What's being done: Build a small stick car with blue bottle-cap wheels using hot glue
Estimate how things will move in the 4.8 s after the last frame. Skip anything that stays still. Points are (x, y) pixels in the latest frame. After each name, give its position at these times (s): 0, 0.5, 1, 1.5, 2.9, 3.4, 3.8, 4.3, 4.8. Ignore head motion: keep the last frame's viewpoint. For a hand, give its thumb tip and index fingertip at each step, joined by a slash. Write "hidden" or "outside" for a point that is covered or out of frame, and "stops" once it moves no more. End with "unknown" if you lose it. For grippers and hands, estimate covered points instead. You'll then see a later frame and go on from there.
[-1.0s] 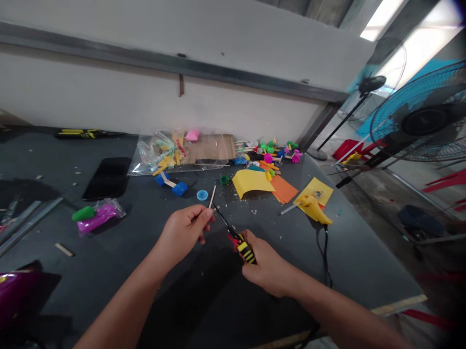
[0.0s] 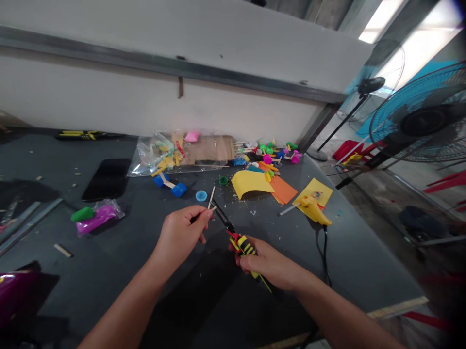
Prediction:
yellow and black cutting pliers: (239, 241) (238, 241) (239, 244) (237, 240) (244, 240) (247, 233) (251, 217) (244, 222) (280, 226)
short wooden stick piece: (213, 209) (215, 212) (217, 213) (217, 210) (220, 210) (219, 205) (210, 199) (172, 186) (178, 191)
left hand: (211, 212)/(208, 225) (214, 214)/(214, 222) (216, 214)/(216, 224) (217, 210)/(217, 221) (218, 213)/(221, 217) (219, 207)/(222, 209) (211, 207)/(218, 201) (175, 194)/(179, 193) (183, 197)/(186, 201)
right hand: (241, 263)/(230, 254) (241, 263)/(231, 254) (245, 272)/(235, 255) (242, 265)/(234, 249) (248, 264)/(241, 250) (245, 257)/(239, 243) (252, 233)/(256, 219) (237, 215)/(235, 211) (209, 205)/(211, 208)

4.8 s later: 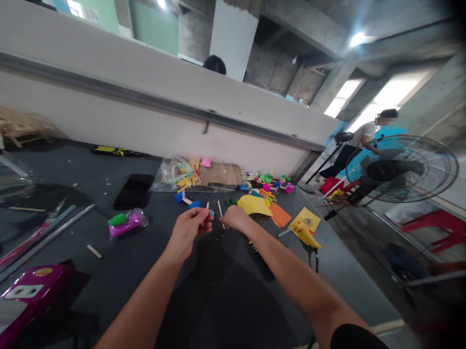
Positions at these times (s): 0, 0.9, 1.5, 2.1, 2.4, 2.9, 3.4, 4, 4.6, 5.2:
yellow and black cutting pliers: (255, 248) (255, 248) (255, 248) (255, 248) (255, 248) (255, 248) (263, 244) (248, 249) stops
long wooden stick: (221, 213) (248, 226) (254, 222) (254, 222) (251, 222) (238, 214) (237, 211) (235, 212) (234, 214) (236, 216)
short wooden stick piece: (208, 206) (228, 222) (242, 235) (243, 233) (241, 233) (233, 226) (229, 223) hidden hidden hidden
left hand: (212, 210)/(211, 214) (245, 233)/(245, 243) (245, 239)/(246, 242) (246, 236)/(241, 246) (240, 235)/(240, 249) (235, 229)/(236, 238) (227, 227)/(229, 231) (222, 227)/(219, 234) (214, 233)/(217, 236) (217, 232)/(219, 236)
right hand: (223, 221)/(225, 225) (245, 227)/(242, 229) (246, 226)/(246, 228) (248, 226)/(245, 228) (245, 227)/(243, 230) (260, 245)/(265, 229) (271, 262)/(269, 249) (256, 271)/(253, 262) (252, 270)/(247, 262) (253, 272)/(248, 264)

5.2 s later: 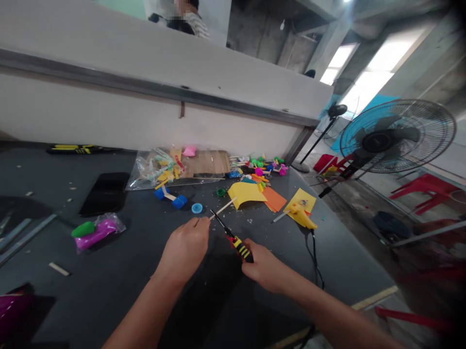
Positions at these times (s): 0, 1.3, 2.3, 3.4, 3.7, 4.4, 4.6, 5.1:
yellow and black cutting pliers: (238, 244) (241, 248) (245, 246) (250, 231) (249, 224) (254, 223) stops
long wooden stick: (222, 208) (227, 212) (232, 211) (209, 179) stops
short wooden stick piece: hidden hidden hidden (219, 216) (221, 218) (234, 230) stops
short wooden stick piece: hidden hidden hidden (221, 217) (224, 218) (237, 231) (236, 231) (235, 227)
left hand: (202, 228)/(206, 232) (205, 230)/(212, 226) (212, 230)/(219, 225) (226, 221)/(225, 225) (228, 224)/(226, 226) (236, 231)/(239, 237) (238, 234)/(238, 237) (237, 234)/(237, 242)
right hand: (246, 265)/(240, 257) (249, 271)/(240, 262) (252, 274)/(247, 262) (252, 246)/(258, 230) (248, 225)/(248, 216) (236, 222)/(233, 223) (235, 223)/(234, 224) (233, 229)/(229, 225)

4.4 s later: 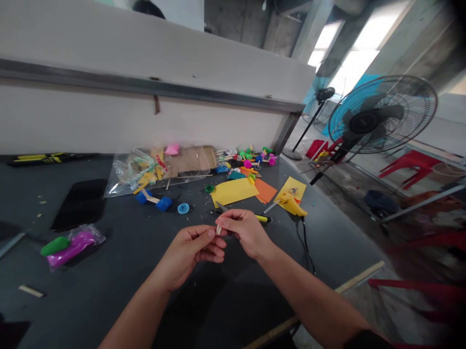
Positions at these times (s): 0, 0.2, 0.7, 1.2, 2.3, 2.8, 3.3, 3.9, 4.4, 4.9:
stick car with blue bottle-cap wheels: (153, 199) (153, 199) (153, 199) (153, 199) (153, 199) (158, 204) (169, 211) stops
short wooden stick piece: (220, 230) (219, 230) (218, 226) (212, 229) (169, 204) (168, 212) (165, 205) stops
left hand: (219, 231)/(224, 236) (222, 233)/(223, 236) (221, 233)/(222, 241) (216, 233)/(214, 243) (159, 208)/(167, 211) (151, 221)/(157, 207) (153, 221)/(163, 215) (157, 221)/(166, 218) (160, 221)/(166, 217) (162, 221)/(166, 218)
right hand: (218, 221)/(216, 223) (217, 222)/(218, 223) (215, 228)/(213, 224) (212, 225)/(210, 223) (169, 198)/(170, 198) (167, 208)/(167, 209) stops

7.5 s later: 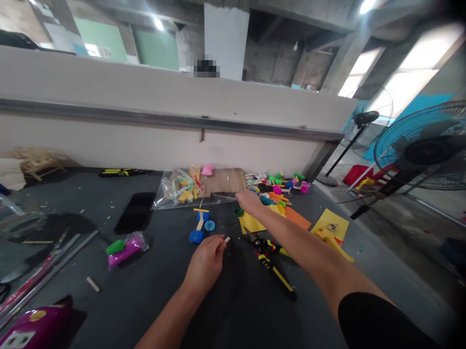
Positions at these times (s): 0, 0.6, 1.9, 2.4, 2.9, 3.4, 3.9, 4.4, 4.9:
long wooden stick: (226, 196) (256, 205) (212, 246) stops
short wooden stick piece: (227, 239) (226, 237) (250, 255) (260, 266) (256, 268) (255, 261) (249, 265) hidden hidden
short wooden stick piece: hidden hidden (253, 255) (262, 265) (258, 269) (257, 260) (252, 265) (220, 233) (203, 230)
left hand: (223, 243)/(228, 248) (230, 240)/(233, 249) (255, 261)/(256, 272) (265, 273)/(267, 278) (252, 276)/(258, 276) (253, 265)/(253, 282) (251, 265)/(251, 280) (199, 230)/(204, 232) (187, 250)/(197, 246)
right hand: (236, 203)/(237, 198) (276, 217)/(272, 214) (258, 259)/(251, 255) (262, 256)/(259, 258) (259, 268)/(258, 267) (265, 258)/(257, 251) (256, 260)/(254, 262) (220, 230)/(219, 231) (201, 231)/(201, 234)

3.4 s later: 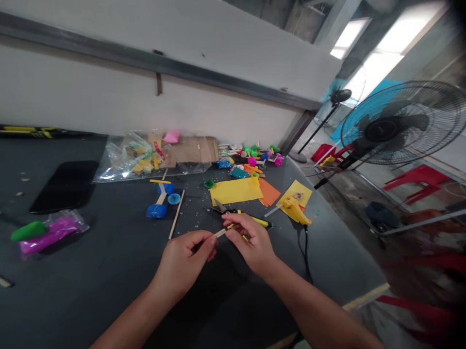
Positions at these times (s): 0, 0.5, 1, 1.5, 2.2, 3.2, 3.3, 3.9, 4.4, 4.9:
stick car with blue bottle-cap wheels: (161, 199) (161, 199) (163, 192) (158, 204) (147, 211) (153, 209) stops
short wooden stick piece: (221, 233) (216, 237) (181, 208) (162, 206) (148, 216) (149, 212) stops
left hand: (217, 238)/(217, 253) (215, 238)/(214, 253) (152, 206)/(162, 207) (141, 229)/(155, 223) (151, 219)/(161, 225) (138, 226)/(151, 217) (138, 226)/(150, 216) (141, 228)/(154, 214) stops
right hand: (230, 230)/(223, 224) (221, 232)/(219, 235) (180, 204)/(181, 206) (160, 207)/(161, 210) (146, 212)/(148, 212) (151, 206)/(147, 207) (151, 206)/(147, 208) stops

